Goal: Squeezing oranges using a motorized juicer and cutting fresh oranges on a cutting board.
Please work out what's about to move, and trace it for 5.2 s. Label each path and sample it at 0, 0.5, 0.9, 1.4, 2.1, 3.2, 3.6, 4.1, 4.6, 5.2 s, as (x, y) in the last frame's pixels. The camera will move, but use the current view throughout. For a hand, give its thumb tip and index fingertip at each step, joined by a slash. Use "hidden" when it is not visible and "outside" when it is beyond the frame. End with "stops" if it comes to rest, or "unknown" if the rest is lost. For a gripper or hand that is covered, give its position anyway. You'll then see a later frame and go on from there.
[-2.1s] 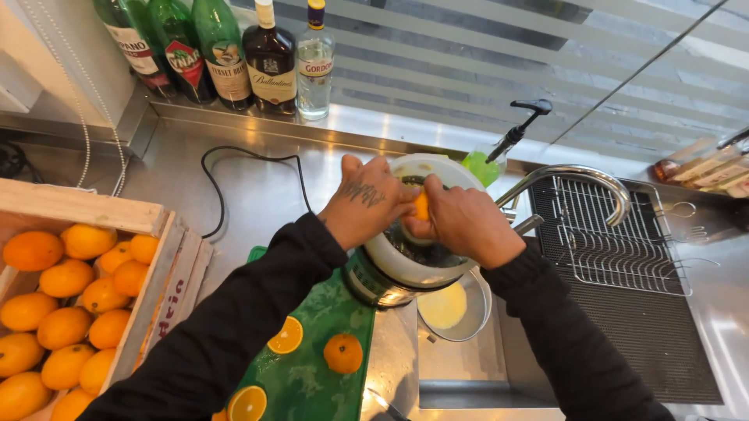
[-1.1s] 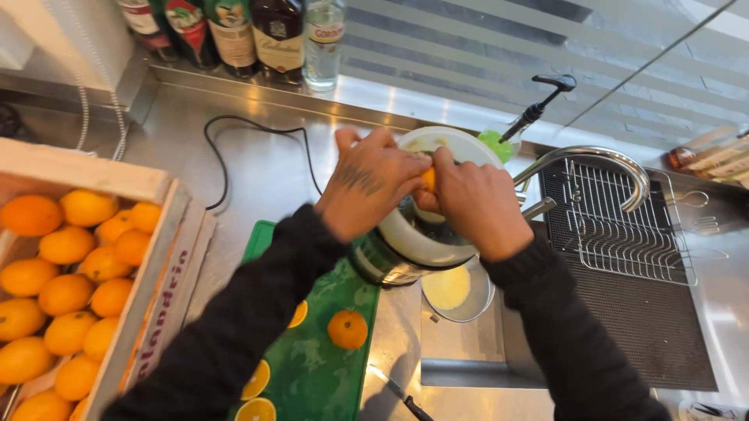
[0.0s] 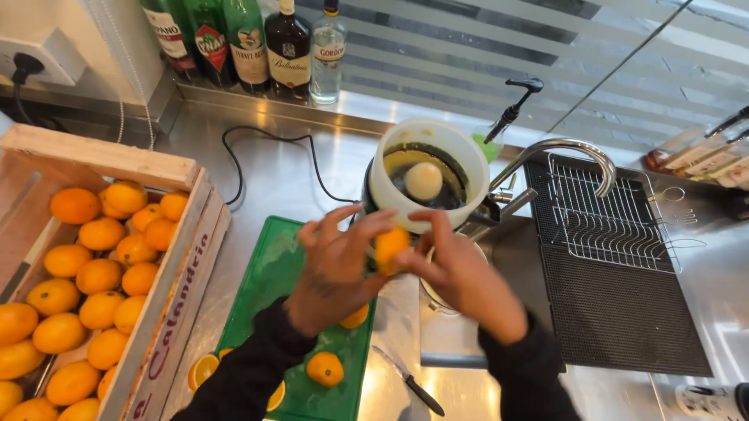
orange half: (391, 248) (422, 177) (414, 178) (415, 175) (313, 365) (317, 360) (317, 360) (317, 360) (317, 360) hidden
orange half: (275, 395) hidden hidden hidden hidden (420, 164) (415, 175) (411, 176) (423, 211) (308, 374)
orange half: (226, 354) (226, 354) (226, 354) (226, 354) (226, 354) (226, 354) (226, 354) (226, 354) (226, 354) (266, 345)
left hand: (389, 273)/(384, 222) (411, 175)/(423, 154) (409, 182)/(418, 170) (408, 177)/(408, 178) (281, 361)/(260, 325) (401, 167)/(417, 147) (407, 176)/(414, 165) (405, 172)/(399, 176) (334, 245)/(321, 187) (267, 367)/(271, 335)
right hand: (401, 259)/(416, 223) (408, 192)/(438, 162) (400, 192)/(433, 169) (398, 190)/(431, 172) (302, 382)/(332, 359) (407, 176)/(436, 151) (401, 185)/(426, 163) (404, 183)/(427, 169) (400, 234)/(426, 212) (297, 399)/(332, 368)

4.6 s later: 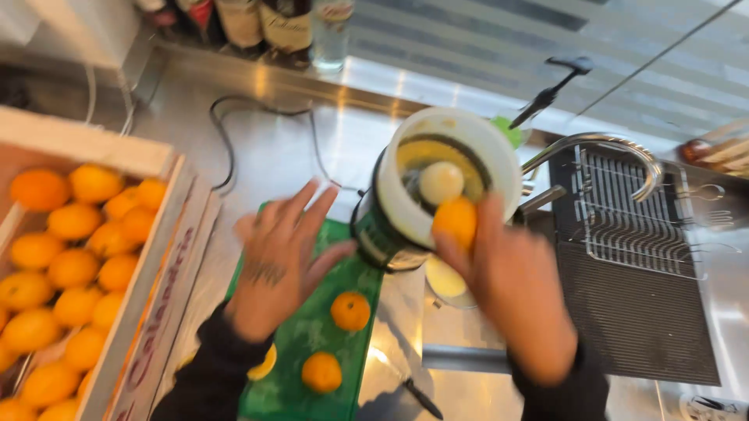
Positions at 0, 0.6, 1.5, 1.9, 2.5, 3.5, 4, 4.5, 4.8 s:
orange half: (455, 222) (314, 373) (329, 368) (329, 368) (329, 368) hidden hidden hidden hidden
orange half: (262, 361) (270, 347) (462, 170) (449, 179) (444, 172) (319, 370) (324, 375) stops
orange half: (214, 371) (214, 371) (214, 371) (214, 371) (214, 371) (233, 356) (334, 297) (474, 175) (449, 177)
left hand: (350, 261)/(336, 192) (271, 370)/(275, 337) (451, 174)/(461, 152) (443, 178)/(449, 164) (438, 172)/(430, 173) (250, 368)/(228, 330) (344, 324)/(326, 266) (361, 239)/(355, 195) (442, 179)/(454, 156)
right hand: (427, 249)/(459, 224) (302, 402)/(340, 370) (437, 189)/(474, 158) (433, 188)/(463, 165) (430, 178)/(464, 166) (301, 396)/(334, 362) (319, 319)/(330, 278) (440, 203)/(480, 162) (425, 197)/(464, 158)

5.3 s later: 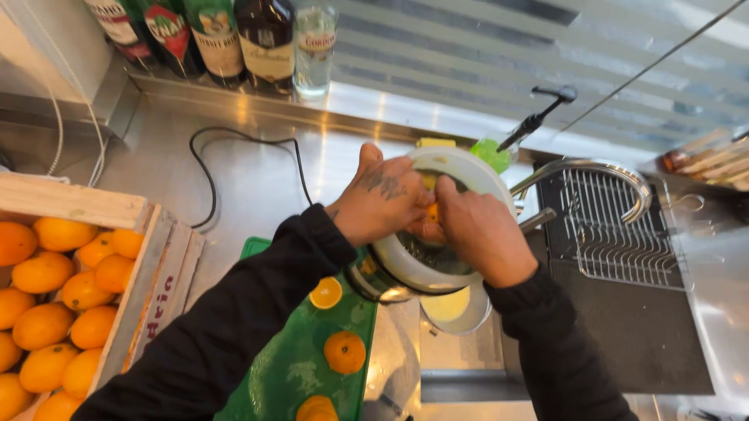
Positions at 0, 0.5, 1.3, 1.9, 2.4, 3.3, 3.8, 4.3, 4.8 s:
orange half: (432, 212) (437, 205) (309, 417) outside stops
orange half: (325, 292) (325, 292) (328, 293) (409, 306) (451, 221) (436, 209) (468, 273) (355, 349) outside
orange peel dome: (344, 352) (344, 352) (344, 352) (344, 352) (344, 352) (344, 352) (344, 352) (344, 360) outside
left hand: (428, 212)/(426, 198) (425, 211)/(415, 212) (320, 309)/(336, 281) (407, 324)/(380, 275) (423, 211)/(450, 187) (424, 210)/(417, 211) (357, 276)/(340, 230) (338, 324)/(346, 319) outside/(489, 414)
right hand: (421, 220)/(451, 200) (420, 218)/(454, 205) outside/(331, 407) (444, 298)/(464, 266) (430, 226)/(473, 196) (408, 225)/(449, 204) (433, 273)/(464, 256) (349, 345)/(351, 330) outside

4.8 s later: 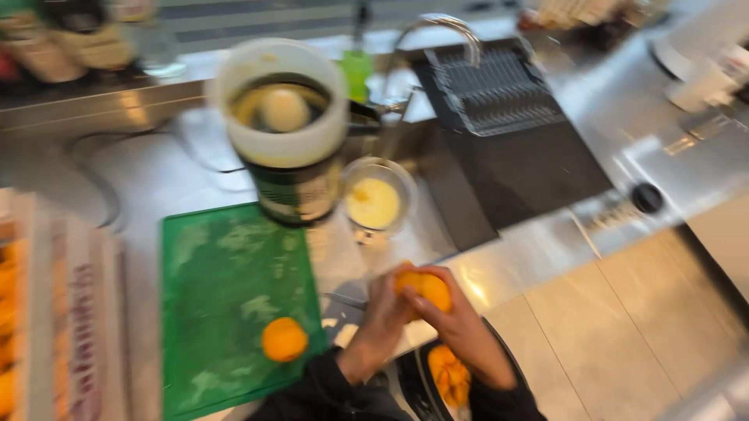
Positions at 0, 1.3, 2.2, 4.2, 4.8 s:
orange half: (284, 339) (278, 329) (427, 358) hidden hidden
black-handled knife: (362, 311) (362, 311) (362, 311) hidden (232, 263)
black trash bin: (451, 377) (451, 377) (506, 384) hidden hidden
orange: hidden hidden hidden (73, 334) (191, 255)
left hand: (406, 295)/(406, 269) (298, 338)/(274, 313) (433, 377)/(432, 338) (166, 332)/(102, 314) (228, 273)/(201, 256)
right hand: (415, 298)/(416, 272) (295, 387)/(302, 342) (552, 416)/(568, 411) unknown

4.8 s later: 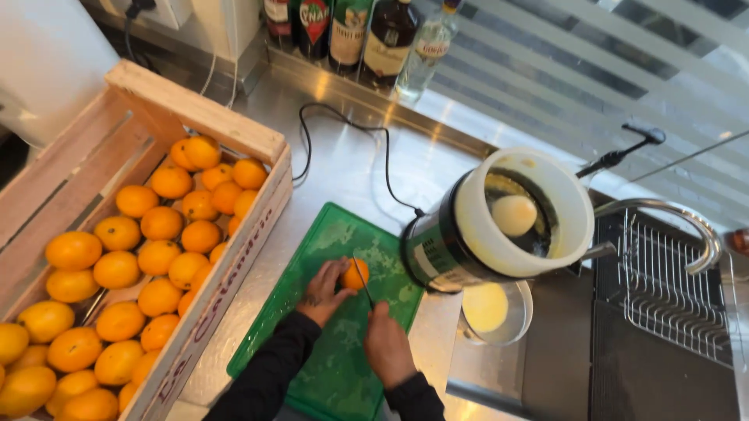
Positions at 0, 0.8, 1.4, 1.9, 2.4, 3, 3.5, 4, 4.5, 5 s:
black-handled knife: (366, 292) (373, 324) (388, 331) (386, 327) (392, 338) (395, 315) (378, 286) (373, 275) (364, 292) (390, 318)
orange: (355, 274) (328, 274) stops
orange: (249, 173) (249, 173) (242, 169) (294, 276) (363, 263) (364, 260) (367, 268) (368, 269) (362, 262) (362, 269)
left hand: (352, 294)/(344, 265) (338, 270)/(333, 234) (249, 202)/(255, 184) (293, 297)/(287, 252) (335, 315)/(347, 297) (366, 280)/(369, 245) (365, 286)/(359, 262) (361, 283)/(359, 268) (351, 255)/(350, 239) (254, 183)/(231, 157)
right hand: (369, 316)/(377, 317) (378, 353)/(385, 345) (389, 358)/(399, 351) (385, 355)/(394, 349) (389, 365)/(398, 363) (392, 344)/(402, 344) (377, 313)/(386, 312) (379, 308)/(381, 300) (370, 329)/(375, 322) (386, 345)/(398, 338)

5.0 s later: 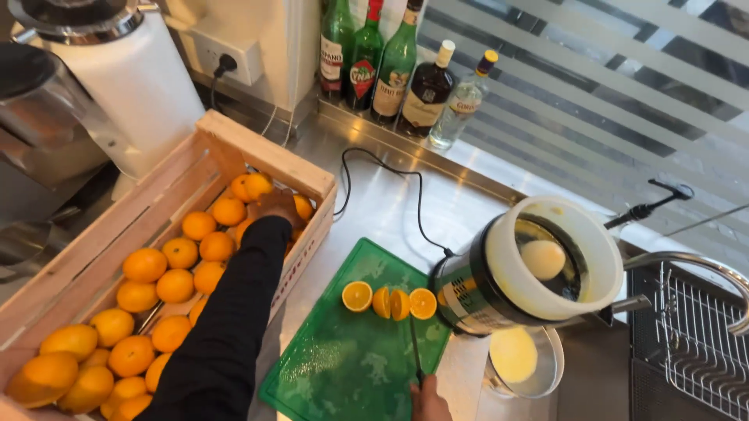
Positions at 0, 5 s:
black-handled knife: (417, 354) (389, 338)
left hand: (300, 214)/(281, 190) (239, 195)/(241, 181)

